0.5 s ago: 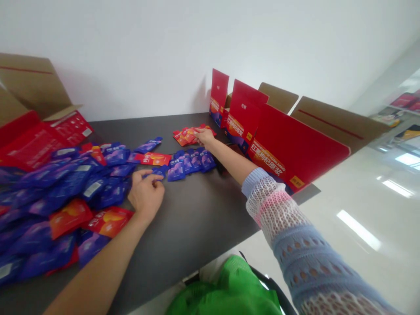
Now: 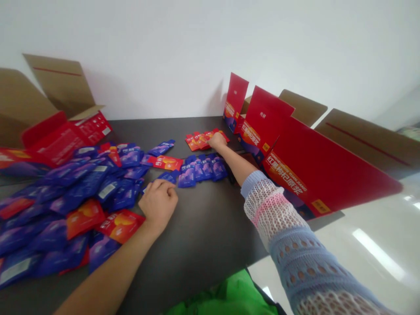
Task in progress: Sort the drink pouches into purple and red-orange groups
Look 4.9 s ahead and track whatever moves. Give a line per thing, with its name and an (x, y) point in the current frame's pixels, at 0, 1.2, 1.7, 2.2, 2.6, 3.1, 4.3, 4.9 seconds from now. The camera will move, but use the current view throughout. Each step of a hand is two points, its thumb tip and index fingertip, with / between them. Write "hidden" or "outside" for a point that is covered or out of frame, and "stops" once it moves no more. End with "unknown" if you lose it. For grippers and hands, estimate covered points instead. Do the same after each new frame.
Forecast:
purple drink pouch: (167, 179) (163, 200) (213, 218) (178, 196) (190, 192) (187, 194) (194, 215) (195, 204)
left hand: (167, 189)/(173, 187) (149, 174)/(161, 178) (190, 200)/(193, 193) (184, 190)/(179, 186) (188, 192)/(190, 185) (187, 200)/(183, 208) (183, 192)/(178, 204) (183, 186)/(178, 197)
right hand: (207, 142)/(211, 139) (192, 197)/(190, 190) (185, 184)/(193, 178) (179, 191)/(183, 183) (190, 189)/(194, 182) (186, 193)/(188, 185) (186, 195)/(192, 204) (184, 193)/(197, 204)

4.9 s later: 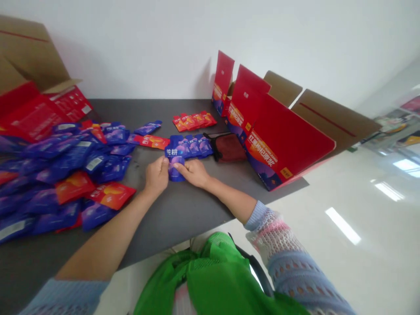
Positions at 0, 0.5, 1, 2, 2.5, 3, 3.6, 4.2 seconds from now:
purple drink pouch: (175, 163) (174, 161) (179, 157) (171, 172) (181, 180) (172, 174) (179, 166) (178, 171)
left hand: (170, 160)/(166, 171) (165, 158)/(161, 171) (177, 172)/(174, 177) (179, 186)/(178, 175) (174, 182)/(174, 186) (162, 159)/(161, 177) (153, 134)/(153, 131) (154, 147)/(159, 145)
right hand: (171, 167)/(184, 179) (165, 175)/(169, 183) (172, 171)/(174, 179) (173, 186)/(185, 185) (172, 170)/(184, 176) (172, 167)/(174, 168) (182, 154)/(184, 161) (180, 160)/(183, 161)

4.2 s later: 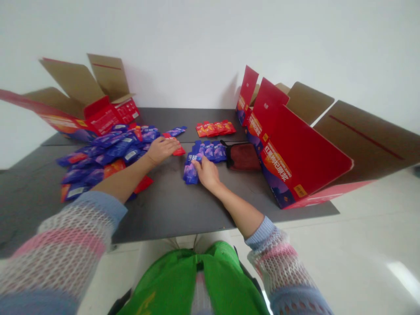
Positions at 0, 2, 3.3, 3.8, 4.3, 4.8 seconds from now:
purple drink pouch: (192, 169) hidden (188, 153) stops
red-orange drink pouch: (175, 147) (182, 156) (193, 149) (193, 150) (206, 164) (207, 164)
left hand: (176, 146)/(180, 145) (182, 158)/(185, 157) (198, 166)/(196, 164) (193, 169)/(196, 169) unknown

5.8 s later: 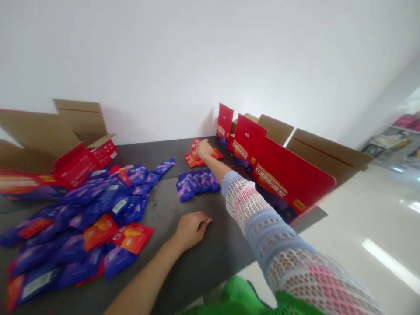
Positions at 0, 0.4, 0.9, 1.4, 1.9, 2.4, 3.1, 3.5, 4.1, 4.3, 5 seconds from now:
red-orange drink pouch: (133, 236) (133, 236) (133, 236) (133, 236) (133, 236) (162, 248) (175, 210) (191, 190) (196, 193) (196, 192) (210, 206)
left hand: (209, 219)/(212, 224) (208, 218)/(214, 221) (209, 217)/(212, 220) (206, 211)/(207, 214) (174, 217)/(165, 211) (172, 262)/(168, 263) (181, 218)/(175, 216) (195, 201)/(190, 200) (201, 204)/(193, 200) (203, 201)/(195, 200) (209, 217)/(204, 214)
right hand: (198, 142)/(204, 144) (191, 147)/(194, 140) (180, 159)/(185, 152) (195, 132)/(203, 124) (206, 192)/(207, 168) (199, 204)/(200, 181) (189, 204)/(187, 206) (190, 205)/(191, 197) (199, 204)/(201, 202) (198, 203)/(202, 202) (208, 190)/(212, 194)

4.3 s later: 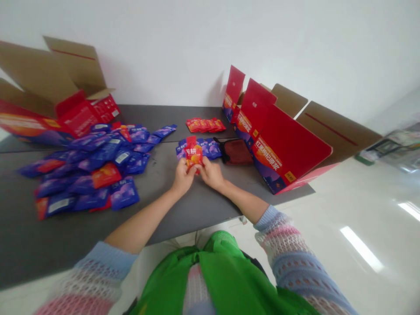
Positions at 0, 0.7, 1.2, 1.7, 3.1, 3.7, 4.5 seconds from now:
red-orange drink pouch: (193, 155) (204, 169) (205, 169) (202, 163) (219, 142) (194, 119) (193, 125)
left hand: (198, 164)/(192, 163) (203, 180)/(200, 176) (203, 174)/(201, 174) (201, 169)/(200, 174) (183, 162)/(187, 162) (194, 176)/(200, 177) (192, 167)/(196, 169)
right hand: (194, 165)/(198, 166) (204, 154)/(208, 159) (206, 154)/(205, 158) unknown

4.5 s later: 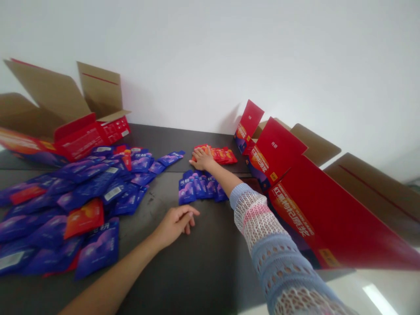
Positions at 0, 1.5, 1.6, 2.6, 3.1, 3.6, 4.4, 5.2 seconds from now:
purple drink pouch: (171, 158) (171, 158) (171, 158) (172, 158) (172, 158) (178, 167) (190, 187) (186, 200)
left hand: (194, 213)/(198, 215) (174, 202)/(181, 199) (173, 202)/(180, 198) unknown
right hand: (189, 160)/(192, 153) (194, 232)/(198, 228) (191, 233)/(196, 228) (174, 242)/(167, 235) (156, 289)/(148, 274) (190, 220)/(185, 211) (193, 207)/(197, 191) (189, 214)/(195, 218)

